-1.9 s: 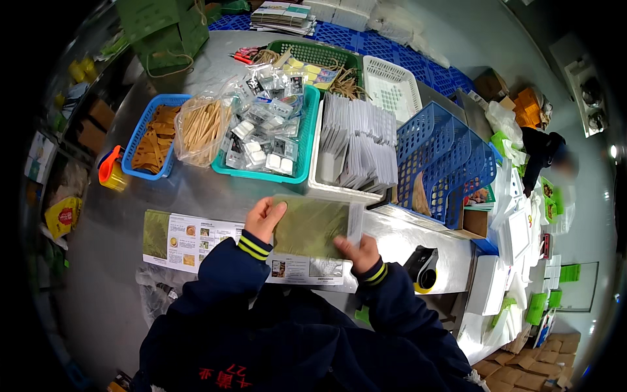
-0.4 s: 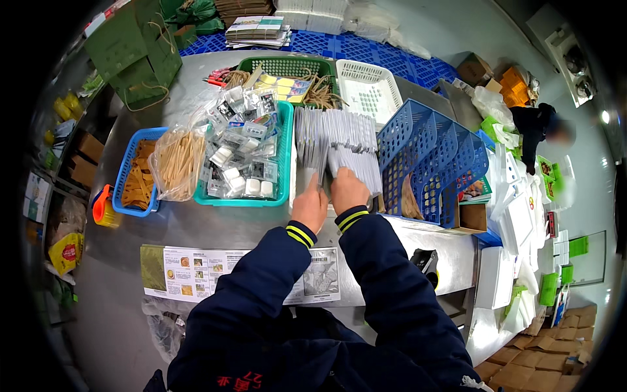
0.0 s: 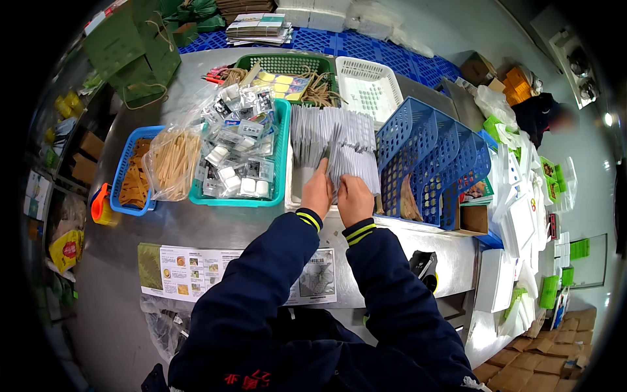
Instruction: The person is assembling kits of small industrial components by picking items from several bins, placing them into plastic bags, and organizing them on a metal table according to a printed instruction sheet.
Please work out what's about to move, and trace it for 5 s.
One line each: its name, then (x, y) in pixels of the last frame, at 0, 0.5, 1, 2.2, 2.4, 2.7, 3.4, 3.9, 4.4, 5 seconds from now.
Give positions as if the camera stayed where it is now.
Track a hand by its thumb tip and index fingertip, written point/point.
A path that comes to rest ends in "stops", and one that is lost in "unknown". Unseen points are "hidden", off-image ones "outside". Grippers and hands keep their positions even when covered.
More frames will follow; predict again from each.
printed leaflet with green cover: (223, 269) (223, 269) (223, 269) (306, 276) (292, 306) (280, 304) (279, 263) (297, 265) (291, 299) (283, 259)
left hand: (327, 181)/(323, 165) (328, 172)/(311, 164) (299, 188)/(296, 183) (287, 273)/(286, 264) (292, 298)/(292, 283) (290, 281)/(284, 254) (271, 225)/(280, 244) (282, 267)/(276, 261) (293, 279)/(288, 265) (273, 221)/(280, 237)
right hand: (343, 184)/(344, 180) (345, 189)/(360, 170) (350, 239)/(351, 227) (352, 261)/(352, 250) (297, 290)/(288, 276) (294, 296)/(283, 285) (302, 294)/(288, 278) (338, 246)/(343, 250) (309, 289)/(289, 279) (316, 279)/(307, 261)

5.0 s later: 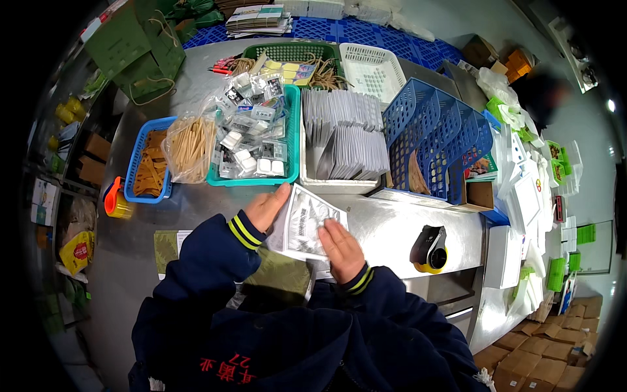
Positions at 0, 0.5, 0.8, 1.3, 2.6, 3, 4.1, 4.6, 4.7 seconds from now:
printed leaflet with green cover: (301, 230) (311, 237) (322, 273) (300, 238) (332, 155) (328, 154) hidden hidden hidden
printed leaflet with green cover: (182, 242) (182, 242) (182, 242) (182, 242) (182, 242) (182, 242) (182, 242) (302, 240) (305, 251)
left hand: (291, 193)/(298, 210) (297, 242)/(299, 235) (310, 257)/(310, 221) (292, 219)/(287, 211) (338, 222)/(332, 197) (326, 229)/(321, 206) (291, 276)/(283, 248) (304, 247)/(301, 232) (308, 255)/(303, 237)
right hand: (332, 249)/(324, 231) (344, 217)/(351, 219) (312, 257)/(295, 261) (337, 251)/(330, 252) (339, 158)/(347, 157) (330, 160)/(341, 144) (338, 266)/(349, 243) (366, 216)/(361, 220) (343, 226)/(337, 228)

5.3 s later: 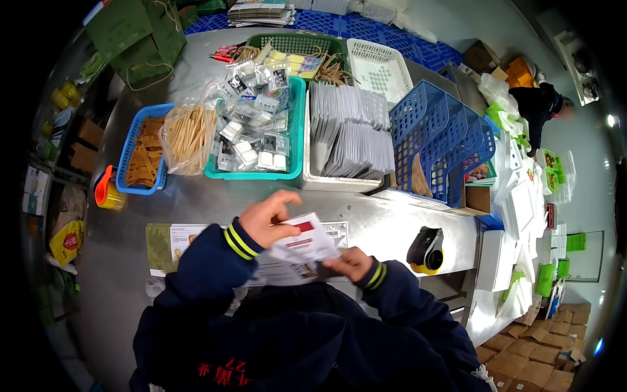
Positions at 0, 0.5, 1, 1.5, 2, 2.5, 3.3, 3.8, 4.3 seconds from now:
printed leaflet with green cover: (297, 251) (287, 229) (301, 232) (297, 270) (295, 235) (296, 263) (301, 275) (305, 234) (349, 152)
left hand: (294, 232)/(292, 212) (285, 196)/(288, 206) (287, 236)/(287, 226) (297, 251)/(293, 231) (276, 204)/(284, 213) (294, 246)/(286, 242) (290, 259)/(289, 237) (290, 209)/(283, 207) (298, 199)/(295, 191)
right hand: (329, 261)/(319, 256) (298, 252)/(294, 230) (346, 215)/(345, 220) (312, 258)/(294, 254) (342, 247)/(331, 232) (307, 255)/(312, 243) (313, 262)/(298, 263) (338, 248)/(332, 245) (364, 148)/(374, 156)

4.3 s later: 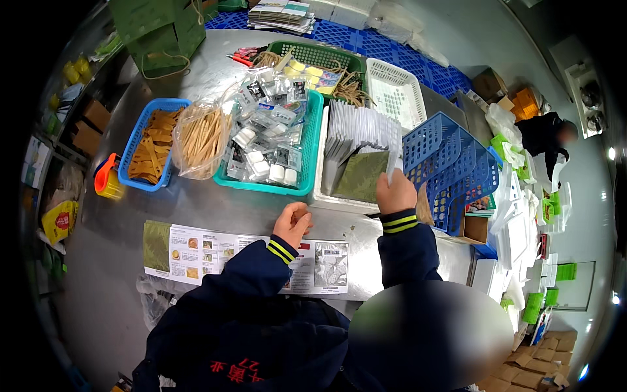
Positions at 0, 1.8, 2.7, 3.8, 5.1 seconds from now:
printed leaflet with green cover: (233, 250) (251, 248) (308, 281) (318, 277) (292, 263)
left hand: (309, 217)/(305, 208) (299, 259)/(292, 228) (321, 259)/(321, 240) (305, 275)/(304, 259) (294, 241)/(294, 242)
right hand: (380, 174)/(388, 183) (345, 277)/(347, 278) (323, 286)/(315, 283) (350, 240)/(343, 243) (321, 255)/(329, 238)

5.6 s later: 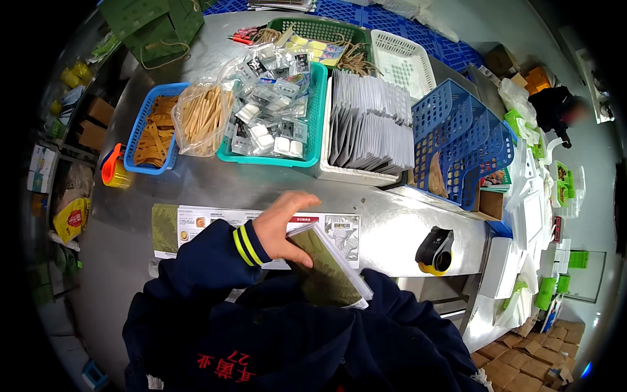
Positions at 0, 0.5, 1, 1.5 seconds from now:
printed leaflet with green cover: (328, 269) (301, 250) (373, 155) (346, 137)
left hand: (311, 254)/(317, 202) (300, 232)/(298, 226) (319, 168)/(310, 152) (363, 199)/(357, 173)
right hand: (323, 254)/(304, 249) (328, 259)/(322, 263) (392, 179)/(388, 177) (354, 141)/(371, 129)

